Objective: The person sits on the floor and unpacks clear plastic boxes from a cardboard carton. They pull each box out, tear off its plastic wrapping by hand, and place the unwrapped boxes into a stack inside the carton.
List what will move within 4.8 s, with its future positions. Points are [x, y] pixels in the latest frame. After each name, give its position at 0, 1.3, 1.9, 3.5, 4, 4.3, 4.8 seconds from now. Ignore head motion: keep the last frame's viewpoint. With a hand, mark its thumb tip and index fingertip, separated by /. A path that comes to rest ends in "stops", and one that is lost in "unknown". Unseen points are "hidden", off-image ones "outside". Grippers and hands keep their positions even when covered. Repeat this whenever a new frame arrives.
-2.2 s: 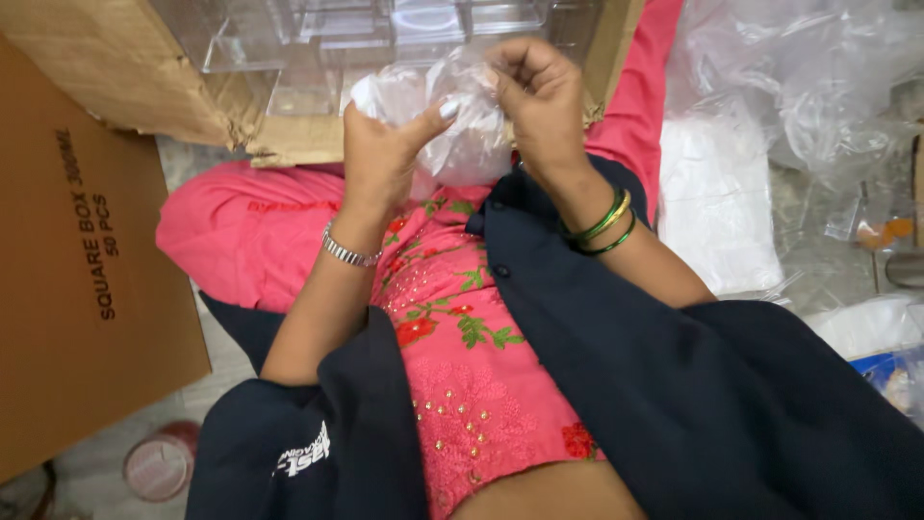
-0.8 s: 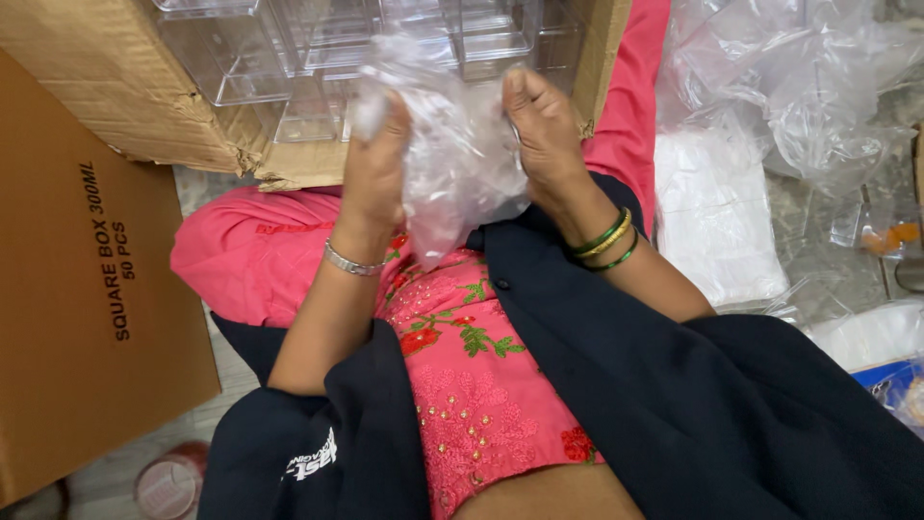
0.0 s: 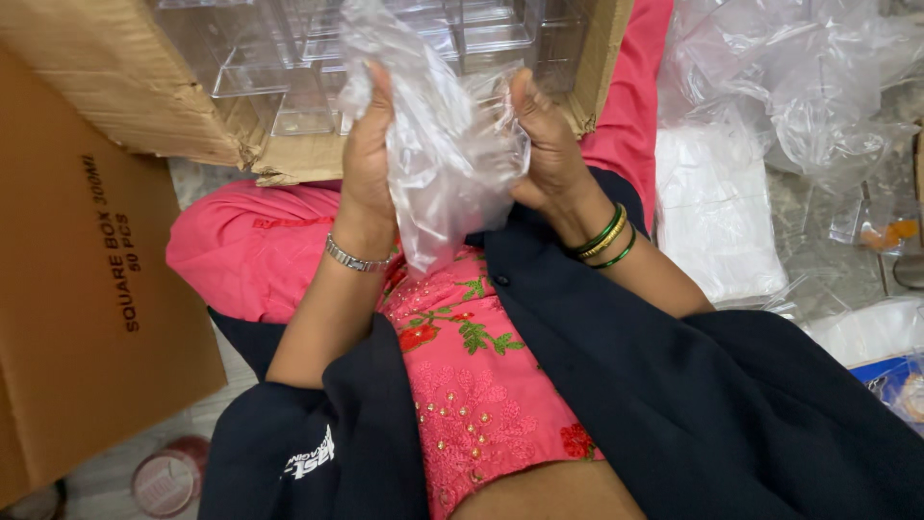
crumpled clear plastic bag: [440, 144] [461, 152] [563, 193] [335, 133] [278, 149] [303, 173] hidden
clear square plastic box: hidden hidden hidden hidden [352, 75] [395, 103] [386, 122]
left hand: [377, 72]/[433, 66] [420, 103]/[417, 97] [503, 137]/[503, 133] [297, 67]/[209, 55] [282, 82]/[245, 64] [339, 132]/[319, 106] unknown
right hand: [535, 63]/[496, 90] [520, 109]/[492, 64] [530, 178]/[509, 163] unknown

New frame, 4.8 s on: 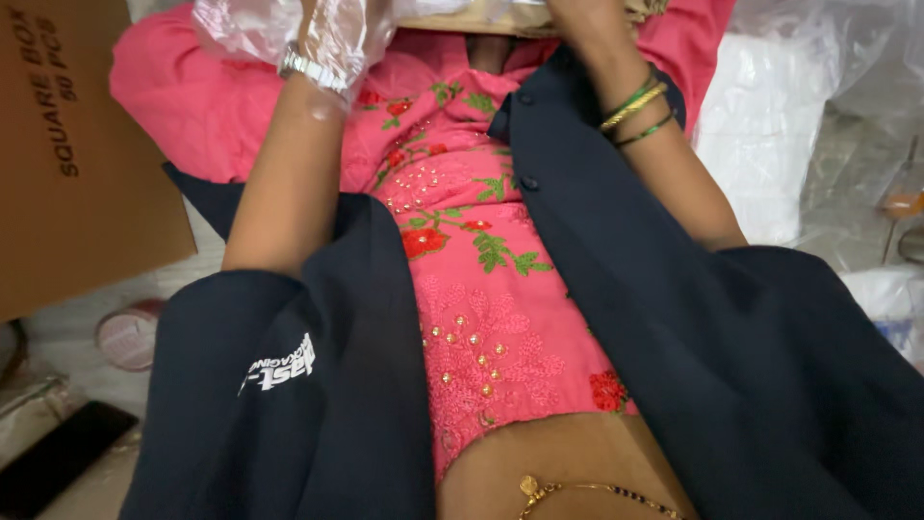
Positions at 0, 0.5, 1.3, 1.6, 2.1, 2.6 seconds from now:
crumpled clear plastic bag: hidden hidden [361, 59] [374, 23] outside outside
clear square plastic box: outside outside [479, 32] outside outside outside

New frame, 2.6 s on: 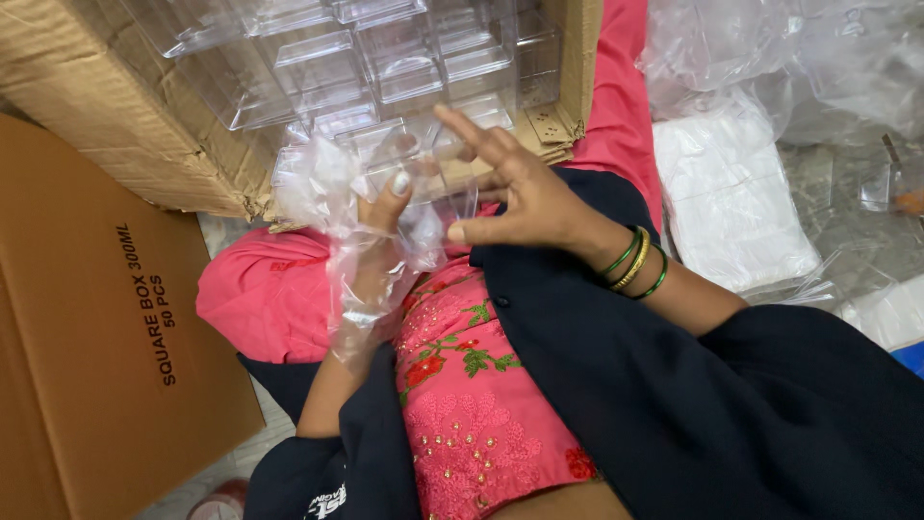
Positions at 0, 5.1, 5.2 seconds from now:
crumpled clear plastic bag: [354, 224] [460, 197] [441, 201]
left hand: [406, 186]/[410, 141] [390, 134]/[393, 152] [370, 132]/[377, 148]
right hand: [456, 240]/[448, 106] [508, 110]/[510, 111] [503, 122]/[502, 122]

